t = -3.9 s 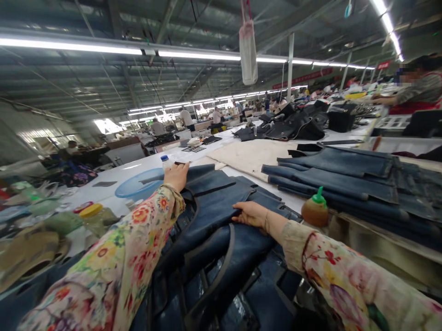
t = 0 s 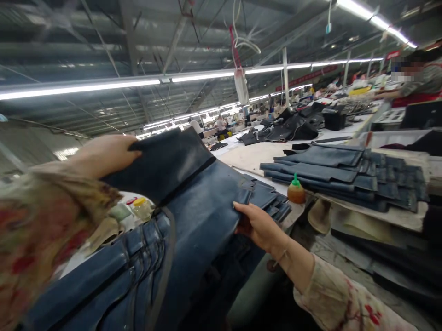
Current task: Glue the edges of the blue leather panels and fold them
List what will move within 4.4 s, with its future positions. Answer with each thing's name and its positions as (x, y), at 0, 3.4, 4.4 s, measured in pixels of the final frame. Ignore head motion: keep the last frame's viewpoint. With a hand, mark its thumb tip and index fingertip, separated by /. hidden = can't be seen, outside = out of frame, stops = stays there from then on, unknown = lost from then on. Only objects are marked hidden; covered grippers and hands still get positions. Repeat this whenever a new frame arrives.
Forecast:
blue leather panel: (188, 188) (234, 197) (234, 197)
right hand: (233, 205)/(232, 208) outside outside

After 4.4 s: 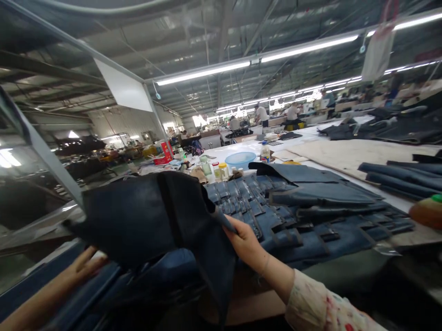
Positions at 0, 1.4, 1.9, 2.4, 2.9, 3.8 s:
blue leather panel: (166, 216) (212, 246) (179, 240) (273, 143) (310, 147) (301, 171)
right hand: (224, 226)/(213, 216) (231, 228)/(225, 218) (245, 218)/(234, 203) (297, 175)/(290, 175) (324, 161)/(321, 170) (311, 182)/(317, 192)

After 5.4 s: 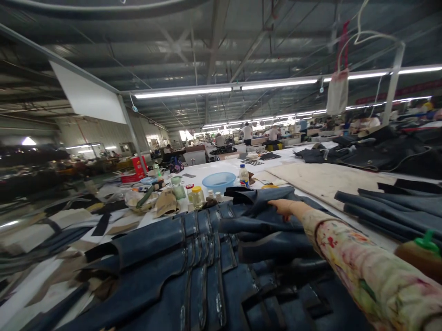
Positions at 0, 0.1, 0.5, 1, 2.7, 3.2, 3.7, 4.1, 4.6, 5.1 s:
blue leather panel: (266, 210) (268, 202) (279, 196) (291, 202) (122, 324) stops
blue leather panel: hidden hidden hidden hidden hidden outside hidden outside hidden (197, 229)
right hand: (279, 211)/(268, 202) (273, 210)/(257, 196) (263, 211)/(255, 202) (270, 210)/(269, 202) unknown

